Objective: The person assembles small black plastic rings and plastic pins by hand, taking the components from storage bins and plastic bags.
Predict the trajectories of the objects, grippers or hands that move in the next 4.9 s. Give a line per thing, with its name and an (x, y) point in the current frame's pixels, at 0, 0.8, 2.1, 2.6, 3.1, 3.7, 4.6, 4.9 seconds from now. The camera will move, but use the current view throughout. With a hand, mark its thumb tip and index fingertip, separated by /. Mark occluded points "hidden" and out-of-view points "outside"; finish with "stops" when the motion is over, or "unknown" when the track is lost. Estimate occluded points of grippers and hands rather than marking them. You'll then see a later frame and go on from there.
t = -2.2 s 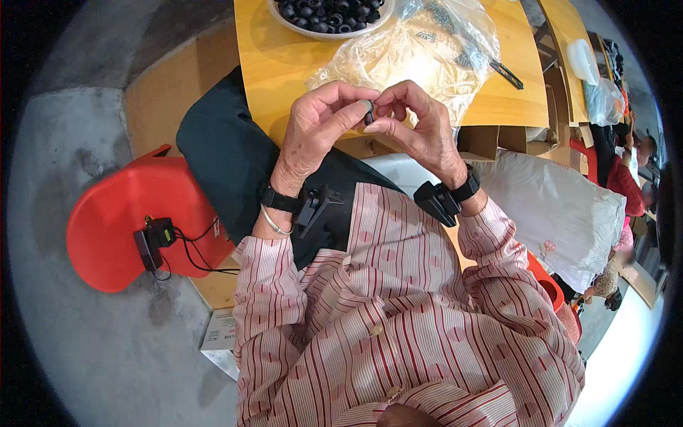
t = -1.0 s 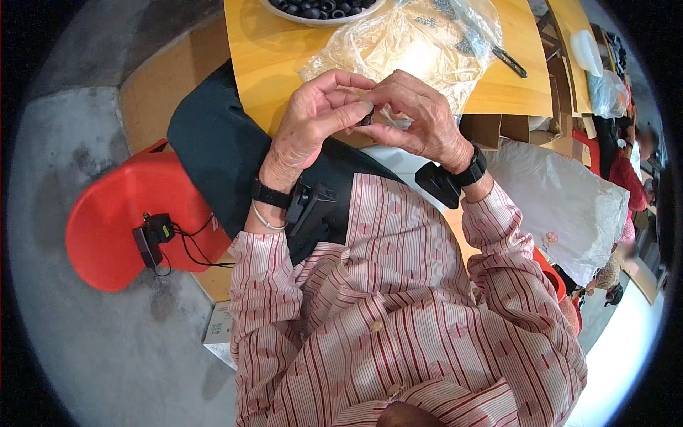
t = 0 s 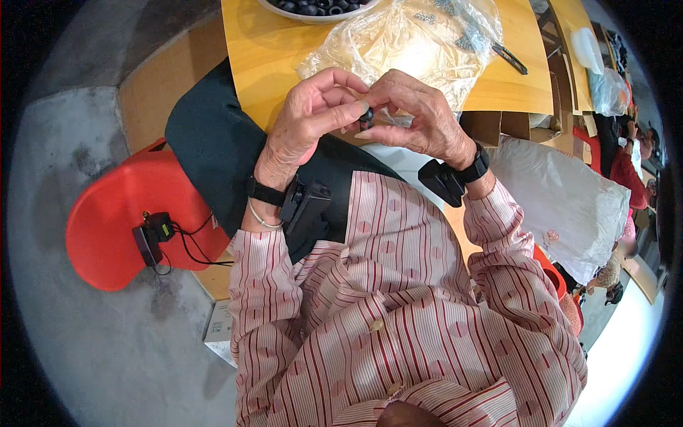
black plastic ring assembly: (365, 116) (370, 121) hidden hidden hidden (354, 247) (349, 270) (345, 283)
left hand: (358, 106)/(365, 89) (364, 113)/(369, 90) (390, 159)/(408, 150) (382, 208)/(385, 206) (358, 232)/(356, 229) (354, 247)/(353, 240) (350, 292)/(341, 263) (355, 296)/(342, 270)
right hand: (367, 138)/(367, 106) (366, 138)/(371, 111) (399, 166)/(401, 153) (396, 211)/(384, 208) (370, 237)/(362, 238) (364, 248)/(360, 251) (350, 286)/(354, 262) (347, 299)/(353, 275)

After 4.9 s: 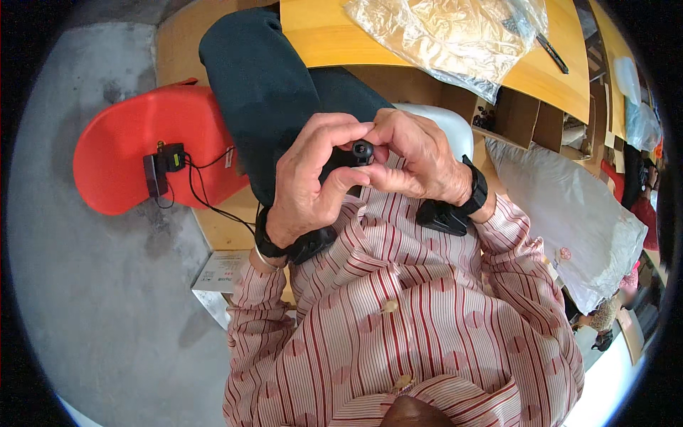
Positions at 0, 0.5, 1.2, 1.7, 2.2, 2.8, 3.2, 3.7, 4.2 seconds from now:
black plastic ring assembly: (363, 153) (373, 160) (383, 140) (394, 150) (492, 116) hidden hidden hidden hidden
left hand: (374, 174)/(363, 128) (380, 172)/(373, 139) (380, 164)/(370, 122) (399, 167)/(390, 131) (486, 126)/(489, 96) (492, 11)/outside outside outside outside
right hand: (361, 181)/(375, 147) (368, 184)/(386, 154) (380, 165)/(388, 130) (395, 170)/(395, 140) (496, 136)/(497, 114) (584, 116)/(589, 107) (609, 89)/(607, 89) unknown

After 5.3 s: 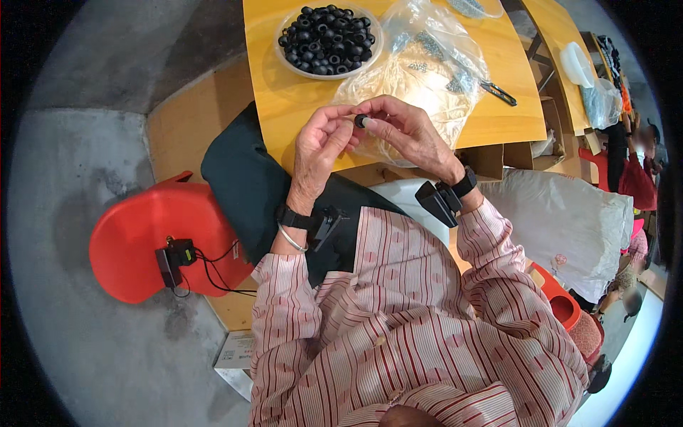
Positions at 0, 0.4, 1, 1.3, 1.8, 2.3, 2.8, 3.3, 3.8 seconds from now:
black plastic ring: (361, 121) (358, 125) (348, 125) (372, 116) (397, 113) (400, 111) (398, 113) (394, 116) (364, 125)
tiny metal spring: hidden hidden hidden hidden hidden hidden hidden (446, 60) (385, 115)
left hand: (350, 125)/(353, 112) (352, 128)/(354, 116) (336, 121)/(342, 118) (363, 113)/(367, 107) (399, 118)/(402, 106) (401, 115)/(405, 104) (398, 116)/(402, 106) (394, 119)/(399, 109) (361, 129)/(366, 117)
right hand: (369, 123)/(358, 112) (364, 138)/(360, 113) (380, 138)/(377, 126) (400, 130)/(398, 120) (467, 76)/(467, 74) (464, 63)/(465, 61) (452, 62)/(453, 58) (452, 61)/(454, 58) (394, 117)/(395, 112)

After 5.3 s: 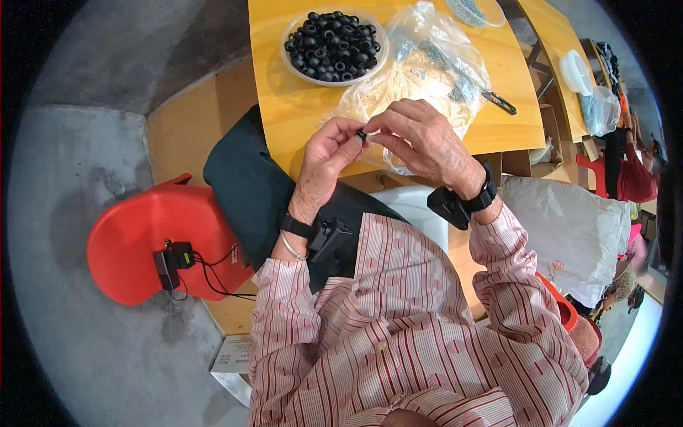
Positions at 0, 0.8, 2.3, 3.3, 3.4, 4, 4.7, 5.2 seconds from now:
black plastic ring: (361, 135) (351, 131) (345, 132) (374, 132) (375, 133) (372, 139) (369, 142) (364, 146)
small black plastic pin: hidden hidden hidden (405, 115) (405, 116) (401, 126) (380, 142) (374, 147)
tiny metal spring: (364, 133) (353, 130) (346, 131) (375, 131) (376, 132) (373, 138) hidden hidden
left hand: (358, 139)/(364, 128) (349, 139)/(355, 127) (343, 139)/(349, 127) (372, 138)/(376, 126) (373, 140)/(376, 127) (373, 146)/(374, 130) (370, 151)/(371, 135) (366, 157)/(366, 139)
right hand: (380, 137)/(376, 127) (369, 58)/(370, 53) (329, 60)/(331, 51) (420, 119)/(417, 107) (414, 121)/(411, 109) (403, 131)/(404, 123) (383, 146)/(383, 136) (378, 150)/(378, 141)

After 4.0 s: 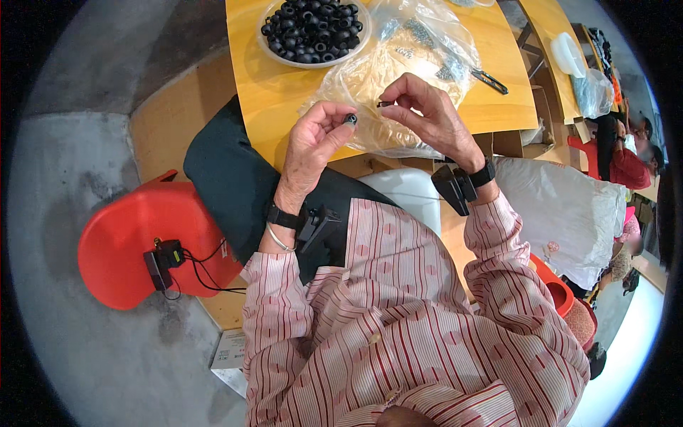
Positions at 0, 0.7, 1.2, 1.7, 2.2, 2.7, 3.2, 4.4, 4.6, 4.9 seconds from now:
black plastic ring: (350, 120) (347, 123) (341, 128) (344, 132) (349, 132) (349, 136) (346, 133) (356, 145) stops
small black plastic pin: (384, 104) (360, 123) (353, 128) (354, 134) (354, 139) (351, 144) (347, 141) (356, 154) stops
left hand: (351, 128)/(352, 110) (348, 134)/(349, 115) (344, 141)/(344, 120) (346, 143)/(347, 124) (346, 137)/(355, 121) (343, 137)/(355, 125) (341, 134)/(345, 123) (353, 144)/(354, 120) (352, 146)/(356, 124) (347, 148)/(352, 128)
right hand: (386, 109)/(387, 100) (364, 127)/(363, 115) (358, 132)/(357, 121) (353, 142)/(356, 131) (353, 148)/(361, 134) (352, 154)/(364, 139) (349, 151)/(360, 141) (354, 162)/(360, 139) (353, 160)/(357, 139) (351, 163)/(355, 143)

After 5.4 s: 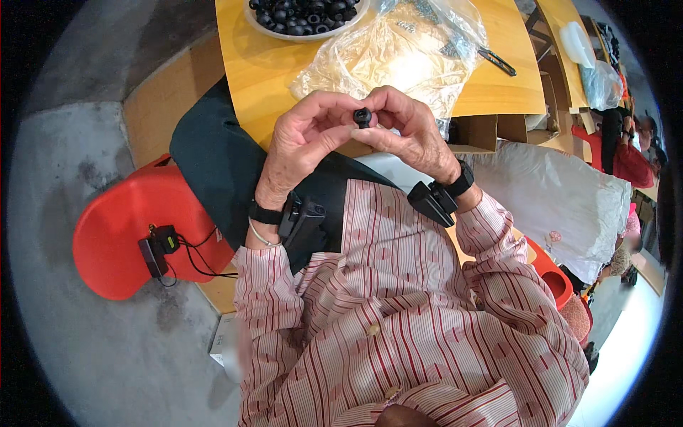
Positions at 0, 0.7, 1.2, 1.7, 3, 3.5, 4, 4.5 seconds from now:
black plastic ring: (362, 116) hidden hidden hidden (356, 235) (353, 241) (355, 240) (359, 244)
small black plastic pin: (363, 125) hidden hidden hidden (357, 243) (354, 249) (355, 248) (360, 251)
left hand: (350, 126)/(355, 103) (351, 180)/(371, 166) (359, 194)/(366, 183) (363, 204)/(366, 196) (350, 251)/(351, 222) (357, 258)/(348, 231) (361, 255)/(350, 231) (365, 258)/(353, 234)
right hand: (353, 138)/(360, 119) (362, 188)/(357, 181) (368, 199)/(359, 195) (369, 208)/(365, 208) (355, 257)/(353, 232) (353, 260)/(352, 237) (355, 257)/(355, 235) (355, 264)/(360, 239)

